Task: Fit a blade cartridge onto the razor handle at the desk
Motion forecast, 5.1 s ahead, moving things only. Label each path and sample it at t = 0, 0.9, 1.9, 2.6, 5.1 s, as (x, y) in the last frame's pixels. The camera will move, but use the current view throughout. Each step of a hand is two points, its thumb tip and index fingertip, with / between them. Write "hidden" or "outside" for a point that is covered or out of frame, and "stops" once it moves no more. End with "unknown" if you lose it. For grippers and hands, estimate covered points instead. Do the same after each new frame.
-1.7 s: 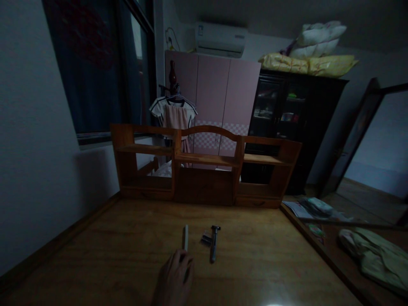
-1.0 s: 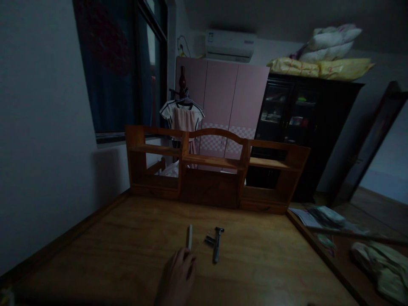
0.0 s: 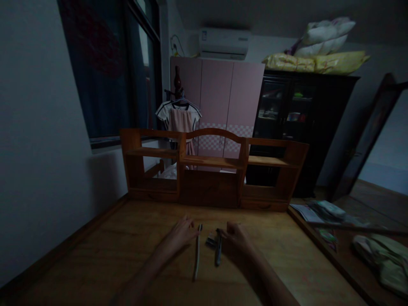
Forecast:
razor handle: (223, 243) (230, 233) (225, 224) (225, 226) (235, 222)
dark blade cartridge: (222, 226) (224, 217) (217, 219) (218, 221) (212, 237)
left hand: (198, 233)/(196, 231) (215, 252)/(215, 235) (216, 220)/(218, 219) (217, 222)/(220, 223) (212, 234)/(213, 232)

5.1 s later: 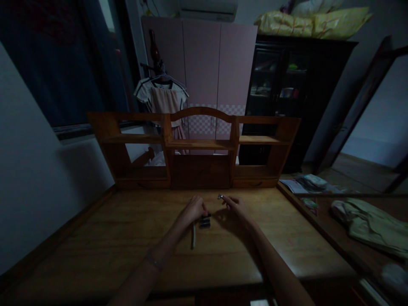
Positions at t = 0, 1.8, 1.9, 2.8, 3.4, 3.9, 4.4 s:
slim white brush: (194, 232) (194, 232) (194, 232) (188, 183) (205, 193) stops
left hand: (205, 214)/(206, 213) (202, 211)/(199, 205) (197, 206)/(195, 204) (187, 193)/(187, 185) (200, 203)/(204, 192) (200, 201)/(205, 193) (202, 202)/(206, 195)

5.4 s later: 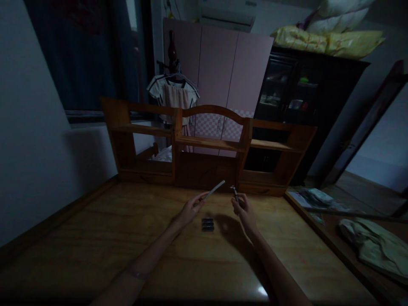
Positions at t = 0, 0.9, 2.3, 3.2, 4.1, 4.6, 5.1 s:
razor handle: (237, 197) (230, 206) stops
right hand: (235, 201)/(235, 200) (231, 201)/(225, 206) stops

